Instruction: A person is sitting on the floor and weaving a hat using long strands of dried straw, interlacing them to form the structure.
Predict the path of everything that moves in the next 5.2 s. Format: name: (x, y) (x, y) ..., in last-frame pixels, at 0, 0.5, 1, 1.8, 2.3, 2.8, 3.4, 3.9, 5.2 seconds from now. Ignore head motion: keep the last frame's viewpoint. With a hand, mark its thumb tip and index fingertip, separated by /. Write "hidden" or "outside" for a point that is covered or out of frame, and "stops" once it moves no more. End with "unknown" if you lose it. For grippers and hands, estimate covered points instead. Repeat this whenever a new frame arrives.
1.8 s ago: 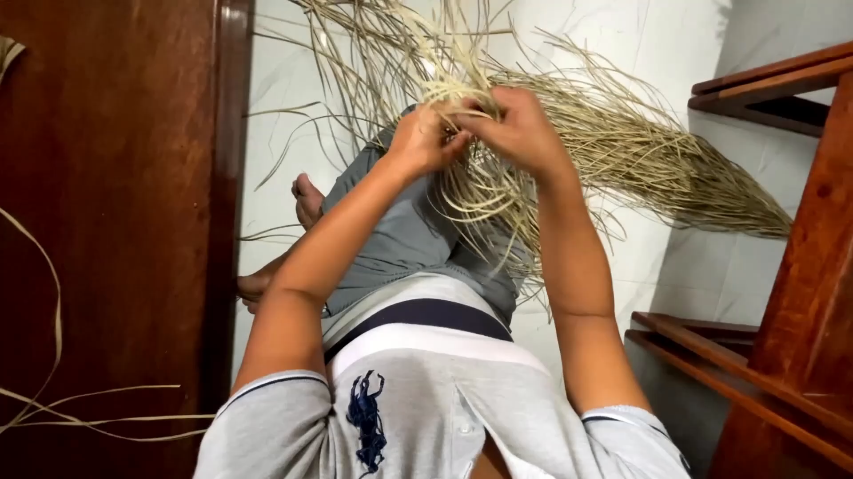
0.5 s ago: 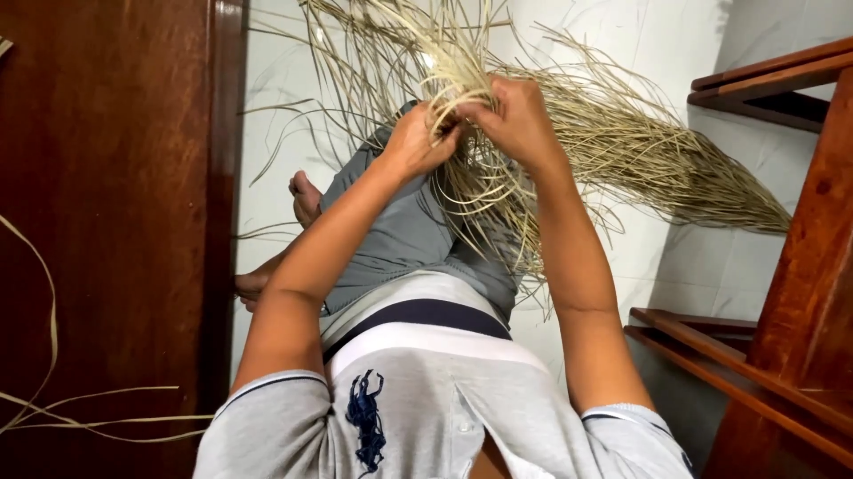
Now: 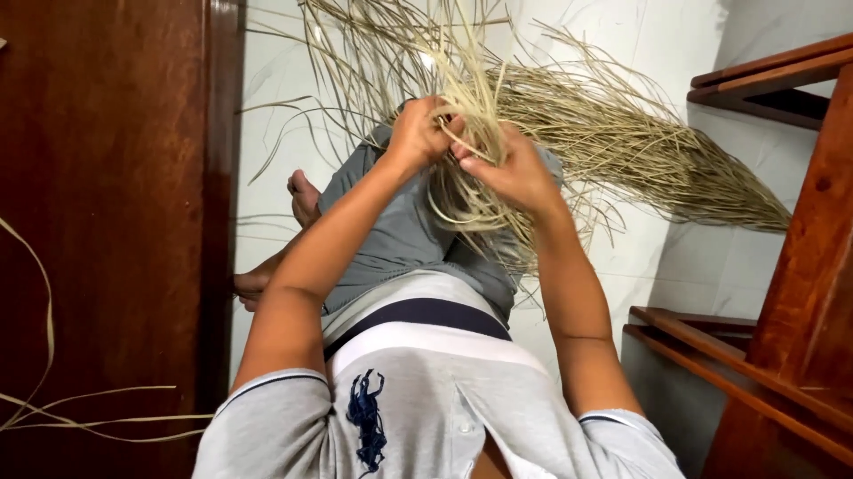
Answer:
left hand: (465, 120)/(451, 123) (465, 119)/(456, 132) (440, 102)/(443, 98) (465, 134)/(456, 133) (467, 139)/(455, 137) (477, 143)/(469, 136) (464, 136)/(471, 124) (456, 132)/(464, 133) (460, 127)/(460, 127)
right hand: (458, 169)/(461, 156) (482, 145)/(495, 140) (471, 166)/(492, 173) (481, 150)/(486, 151) (474, 156)/(478, 152) (486, 126)/(486, 132) (479, 114)/(484, 111) (471, 116)/(486, 110) (483, 146)/(503, 151)

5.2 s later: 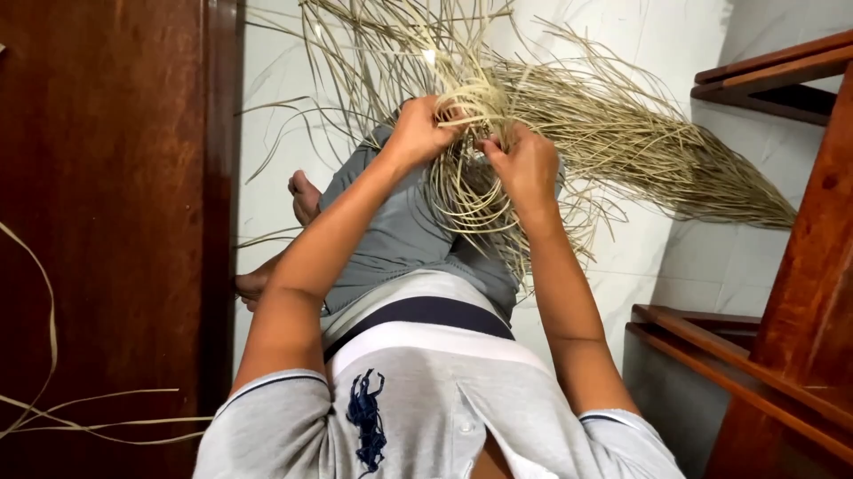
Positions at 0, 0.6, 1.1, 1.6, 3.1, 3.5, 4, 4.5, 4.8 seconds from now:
left hand: (459, 124)/(459, 124) (467, 137)/(458, 127) (485, 132)/(472, 126) (474, 136)/(458, 133) (475, 135)/(467, 132) (479, 134)/(476, 128) (476, 131)/(465, 126) (448, 107)/(468, 109) (466, 136)/(465, 126)
right hand: (483, 143)/(503, 148) (478, 147)/(493, 144) (478, 145)/(492, 141) (476, 146)/(494, 145) (483, 147)/(490, 153) (481, 129)/(480, 145) (486, 103)/(489, 82) (480, 143)/(496, 137) (480, 172)/(498, 169)

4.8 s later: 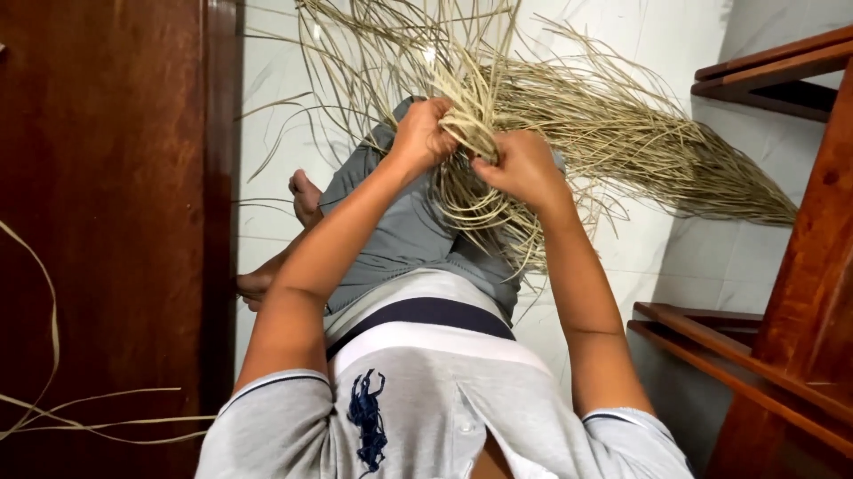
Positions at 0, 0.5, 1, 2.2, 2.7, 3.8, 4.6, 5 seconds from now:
left hand: (462, 133)/(461, 124) (466, 121)/(459, 127) (455, 121)/(459, 130) (466, 121)/(458, 136) (455, 122)/(456, 134) (466, 133)/(463, 123) (456, 138)/(463, 123) (451, 103)/(458, 107)
right hand: (476, 169)/(495, 166) (480, 147)/(484, 151) (484, 151)/(486, 148) (480, 142)/(485, 142) (488, 150)/(498, 149) (478, 147)/(483, 164) (467, 96)/(474, 103) (476, 186)/(485, 177)

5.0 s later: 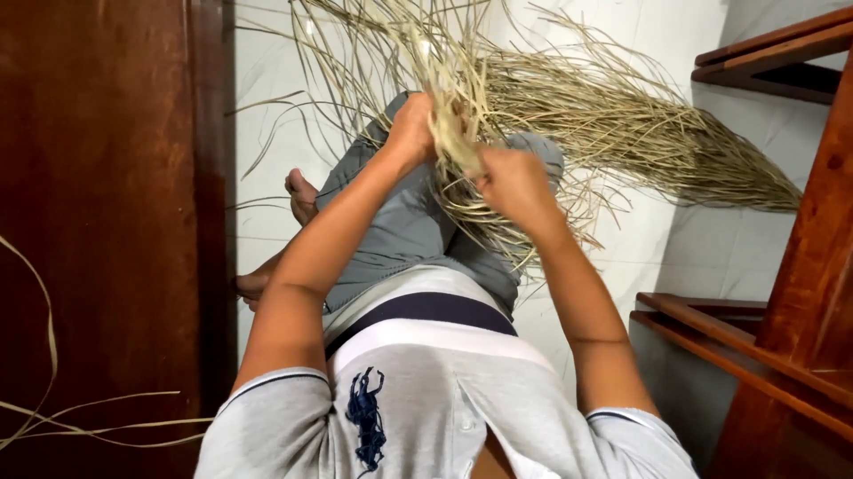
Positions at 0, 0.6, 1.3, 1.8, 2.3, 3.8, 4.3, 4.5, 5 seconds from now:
partly woven straw hat piece: (460, 133) (474, 129) (475, 130) (481, 128) (476, 120) (459, 116) (459, 122) (470, 123) (469, 122)
left hand: (449, 99)/(457, 104) (462, 124)/(455, 117) (458, 131)/(459, 128) (473, 134)/(470, 134) (474, 124)/(463, 127) (477, 116)/(462, 117) (471, 117)/(461, 114) (493, 112)/(472, 120) (459, 180)/(454, 175)
right hand: (476, 183)/(485, 174) (480, 148)/(495, 157) (480, 165)/(488, 163) (507, 80)/(510, 89) (789, 152)/(839, 76) (458, 174)/(458, 166) (492, 119)/(481, 127) (314, 196)/(321, 195) (513, 127)/(507, 99)

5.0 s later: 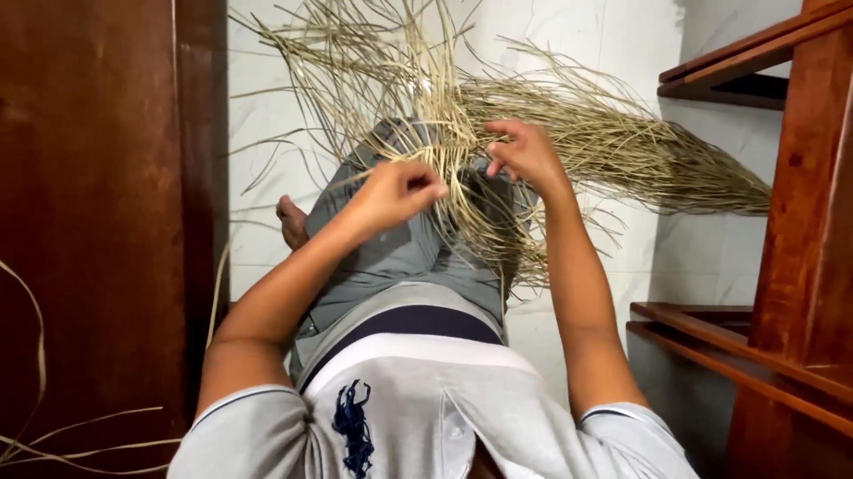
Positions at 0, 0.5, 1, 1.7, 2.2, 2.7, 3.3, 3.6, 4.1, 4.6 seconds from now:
partly woven straw hat piece: (449, 144) (448, 146) (431, 152) (438, 151) (441, 126) (439, 143) (444, 149) stops
left hand: (441, 195)/(437, 191) (428, 147)/(421, 142) (403, 150)/(399, 145) (413, 153)/(415, 148) (411, 122)/(410, 122) (415, 147)/(417, 142) (421, 152)/(419, 150) (421, 146)/(414, 149) (424, 144)/(421, 145) (425, 150)/(423, 149)
right hand: (492, 147)/(484, 122) (468, 157)/(467, 139) (461, 156)/(457, 147) (465, 152)/(464, 145) (465, 124)/(465, 121) (463, 142)/(462, 133) (468, 148)/(463, 141) (498, 92)/(501, 61) (440, 131)/(441, 133) (445, 115)/(442, 86)

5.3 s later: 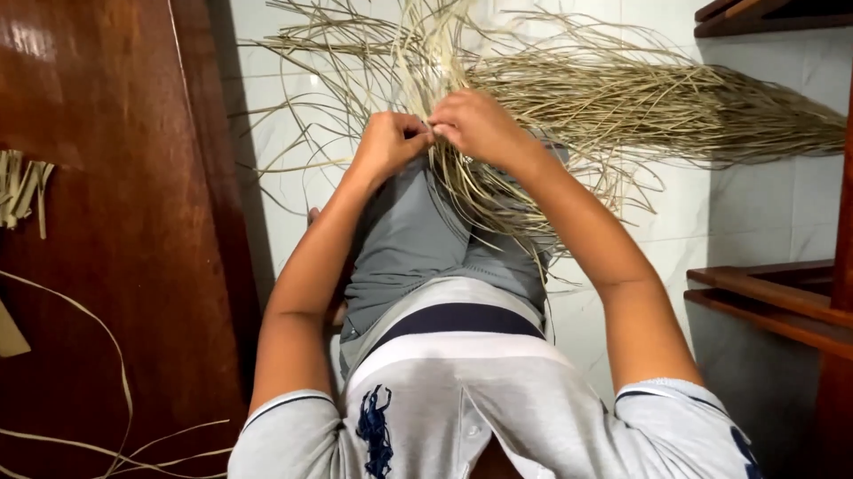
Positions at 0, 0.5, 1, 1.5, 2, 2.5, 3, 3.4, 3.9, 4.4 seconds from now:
right hand: (438, 127)/(432, 127) (425, 115)/(428, 117) (428, 124)/(427, 120) (430, 118)/(432, 127) (384, 36)/(384, 38) (435, 75)/(429, 76) (423, 119)/(413, 120) (436, 157)/(443, 148) (424, 142)/(434, 137) (428, 181)/(436, 177)

